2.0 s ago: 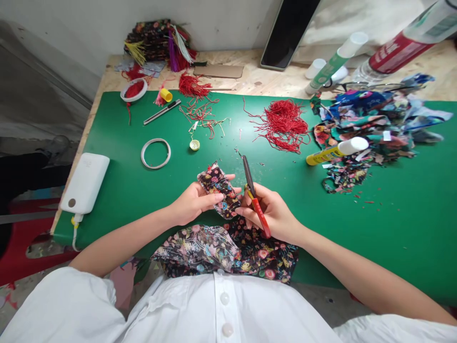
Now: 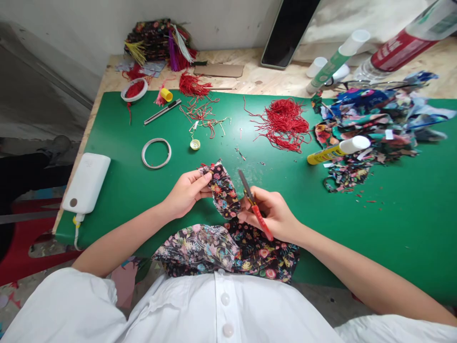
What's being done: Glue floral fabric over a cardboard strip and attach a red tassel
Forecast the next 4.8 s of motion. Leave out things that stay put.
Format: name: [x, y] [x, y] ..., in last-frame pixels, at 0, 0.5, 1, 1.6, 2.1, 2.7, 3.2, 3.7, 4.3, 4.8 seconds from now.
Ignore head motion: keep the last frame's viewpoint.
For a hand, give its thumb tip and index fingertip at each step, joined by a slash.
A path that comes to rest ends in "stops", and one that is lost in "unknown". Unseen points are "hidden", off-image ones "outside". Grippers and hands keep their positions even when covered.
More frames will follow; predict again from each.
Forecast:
red and yellow scissors: [254, 205] [259, 193] [269, 180] [251, 222] [245, 227] [262, 199] [260, 189] [258, 199] stops
floral fabric-covered strip with red tassel: [222, 190] [218, 201] [229, 201] [224, 199] [209, 194] [204, 193] [207, 193] [207, 188] [209, 192] [208, 192]
left hand: [216, 173]/[216, 181] [222, 192]/[227, 198] [226, 210]/[230, 213] [214, 193]/[232, 196] [222, 185]/[215, 190] [214, 180]/[208, 178] [216, 180]/[207, 171] [217, 182]/[204, 170] [218, 183]/[209, 162] [219, 185]/[213, 164]
right hand: [234, 221]/[252, 212] [247, 205]/[250, 202] [246, 197]/[254, 192] [231, 236]/[240, 224] [230, 244]/[235, 233] [242, 214]/[253, 203] [246, 198]/[259, 192] [246, 208]/[253, 198] [246, 207]/[261, 203] [245, 208]/[266, 210]

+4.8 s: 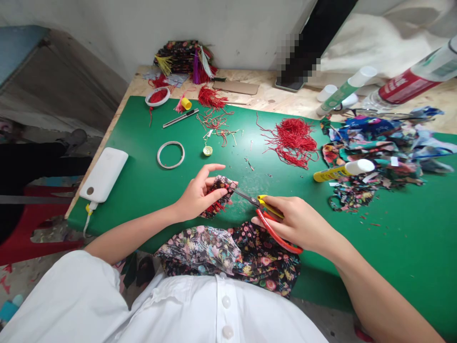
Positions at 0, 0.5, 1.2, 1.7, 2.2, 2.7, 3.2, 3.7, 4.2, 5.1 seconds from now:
left hand: [230, 189]/[224, 170] [231, 190]/[226, 172] [231, 192]/[228, 178] [231, 192]/[229, 179] [231, 193]/[228, 181] [232, 193]/[228, 182] [231, 194]/[229, 182] [228, 195]/[229, 183] [229, 194]/[229, 182] [233, 193]/[230, 196]
right hand: [251, 214]/[271, 219] [250, 222]/[277, 225] [251, 222]/[278, 227] [250, 221]/[276, 228] [249, 221]/[275, 228] [250, 220]/[275, 232] [250, 220]/[272, 235] [251, 221]/[273, 232] [250, 221]/[274, 232] [255, 223]/[279, 228]

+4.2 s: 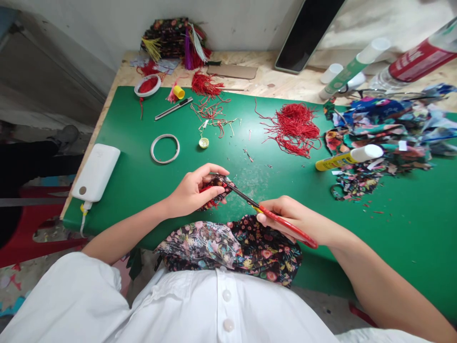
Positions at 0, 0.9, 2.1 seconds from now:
red and yellow scissors: [263, 210] [268, 208] [258, 182]
floral fabric-covered strip with red tassel: [215, 192] [217, 192] [211, 184]
left hand: [227, 187]/[227, 175] [231, 187]/[228, 190] [224, 172]/[222, 175]
right hand: [250, 215]/[275, 225] [255, 217]/[280, 220] [264, 187]/[265, 177]

